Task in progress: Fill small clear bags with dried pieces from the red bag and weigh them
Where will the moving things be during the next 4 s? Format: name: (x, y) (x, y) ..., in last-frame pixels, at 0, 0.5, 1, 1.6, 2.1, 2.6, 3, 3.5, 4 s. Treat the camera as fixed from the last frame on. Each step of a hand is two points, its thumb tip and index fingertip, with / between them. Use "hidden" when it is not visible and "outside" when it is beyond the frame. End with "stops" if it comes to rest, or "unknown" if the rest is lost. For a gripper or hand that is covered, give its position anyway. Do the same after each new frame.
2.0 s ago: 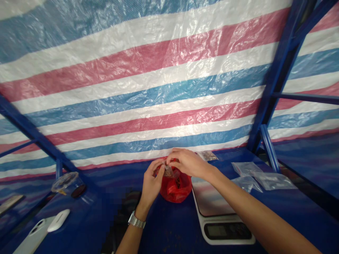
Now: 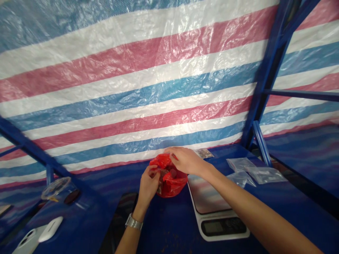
small clear bag of dried pieces: (162, 178) (161, 182) (160, 182) (158, 189) (160, 190) (157, 191) (159, 188) (158, 190) (158, 185)
left hand: (161, 171)/(158, 168) (162, 172)/(159, 168) (161, 170)/(158, 167) (164, 178)/(162, 171) (164, 179)/(160, 169) (162, 176)/(158, 168) (163, 177)/(158, 167) (164, 175)/(161, 167) (164, 175)/(159, 166)

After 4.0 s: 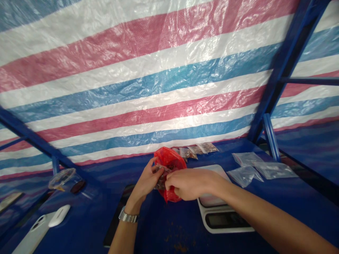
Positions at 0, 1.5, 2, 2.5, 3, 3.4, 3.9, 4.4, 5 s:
red plastic bag: (170, 171) (168, 180) (169, 168) (173, 178) stops
small clear bag of dried pieces: (161, 178) (174, 179) (210, 182) (212, 184) (212, 184) (210, 182) (177, 166) (181, 170) (185, 172)
left hand: (167, 168)/(162, 158) (159, 164)/(176, 171) (189, 188)/(189, 178) (182, 174)/(186, 173) (178, 171)/(183, 168) (172, 168)/(177, 164) (176, 164)/(176, 161) (174, 176)/(175, 160) (178, 173)/(181, 163)
right hand: (179, 190)/(174, 198) (177, 165)/(179, 169) (207, 164)/(211, 169) (211, 154)/(208, 157) (208, 158)/(208, 161) (206, 167)/(211, 172) (176, 168)/(173, 154) (185, 172)/(176, 168) (184, 174)/(179, 169)

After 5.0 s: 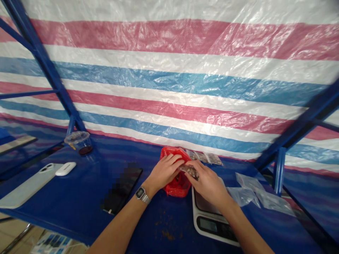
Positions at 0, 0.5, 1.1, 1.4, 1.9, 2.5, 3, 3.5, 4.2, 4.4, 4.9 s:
red plastic bag: (176, 174) (176, 174) (176, 174) (176, 174) (176, 174) (176, 174) (176, 171) (176, 171) (179, 172) (182, 168) (182, 168)
small clear bag of dried pieces: (190, 171) (188, 167) (188, 167) (190, 166) (189, 166) (195, 169) (191, 166) (209, 166) (208, 184) stops
left hand: (182, 170)/(187, 162) (181, 166)/(184, 159) (181, 167)/(184, 159) (182, 168)/(184, 159) (181, 165)/(183, 158) (182, 166)/(188, 158) (172, 161)/(180, 159) (164, 175)/(175, 174) (171, 167)/(180, 168) (177, 167)/(185, 167) (200, 185)/(198, 183)
right hand: (188, 172)/(185, 166) (187, 170)/(184, 162) (186, 170)/(185, 159) (187, 167)/(185, 158) (187, 167)/(186, 159) (193, 169)/(189, 157) (192, 167)/(186, 157) (209, 168)/(200, 160) (216, 180)/(201, 172) (215, 180)/(202, 170) (209, 175)/(201, 166)

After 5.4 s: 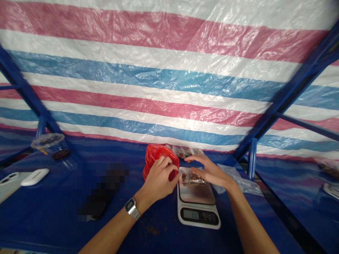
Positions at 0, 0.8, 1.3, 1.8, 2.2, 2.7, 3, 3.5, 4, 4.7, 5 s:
red plastic bag: (160, 162) (162, 168) (162, 168) (162, 169) (162, 169) (162, 169) (162, 169) (162, 169) (162, 164) (164, 168) (164, 168)
small clear bag of dried pieces: (193, 178) (183, 164) (173, 168) (176, 166) (176, 165) (177, 164) (188, 166) (195, 175) stops
left hand: (178, 172)/(177, 171) (151, 161)/(154, 164) (153, 173)/(153, 176) (168, 167)/(170, 167) (169, 170)/(170, 169) (165, 170)/(167, 169) (165, 166)/(168, 166) (164, 165)/(167, 167) (170, 192)/(173, 194) (165, 167)/(170, 167) (162, 162)/(166, 164)
right hand: (190, 168)/(185, 160) (182, 167)/(178, 160) (173, 168)/(171, 166) (175, 166)/(170, 163) (175, 165)/(169, 160) (176, 164)/(171, 159) (183, 166)/(179, 162) (196, 163)/(191, 157) (202, 152)/(199, 152) (200, 152)/(197, 153) (197, 154)/(193, 156)

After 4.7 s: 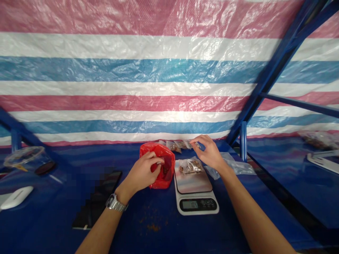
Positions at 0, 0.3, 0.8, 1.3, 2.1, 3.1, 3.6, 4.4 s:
small clear bag of dried pieces: (191, 167) (191, 167) (189, 166) (179, 156) (171, 159) (182, 158) (189, 165) (189, 165)
small translucent scoop: (161, 161) (160, 160) (160, 160) (168, 159) (162, 161) (160, 160) (161, 158) hidden
left hand: (160, 163)/(164, 162) (156, 158)/(160, 159) (155, 158)/(159, 158) (166, 167)/(170, 160) (163, 165)/(165, 162) (154, 166)/(159, 164) (154, 170)/(159, 170) (140, 152)/(143, 155)
right hand: (193, 143)/(190, 144) (189, 145)/(186, 147) (190, 169)/(182, 154) (177, 161)/(174, 158) (171, 161)/(166, 159) (179, 162)/(176, 160) (185, 162)/(180, 147) (191, 147)/(188, 144)

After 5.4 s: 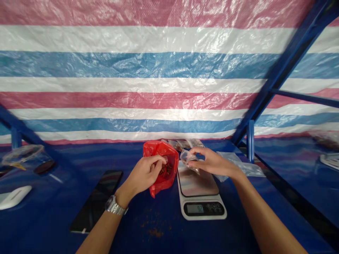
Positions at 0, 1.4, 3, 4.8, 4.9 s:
small clear bag of dried pieces: (190, 160) (150, 155) hidden (148, 155) (151, 155)
left hand: (164, 163)/(167, 168) (153, 152)/(153, 153) unknown
right hand: (187, 164)/(187, 162) (171, 166)/(162, 170) (167, 159)/(159, 158) (154, 160)/(151, 161) (160, 154)/(158, 159)

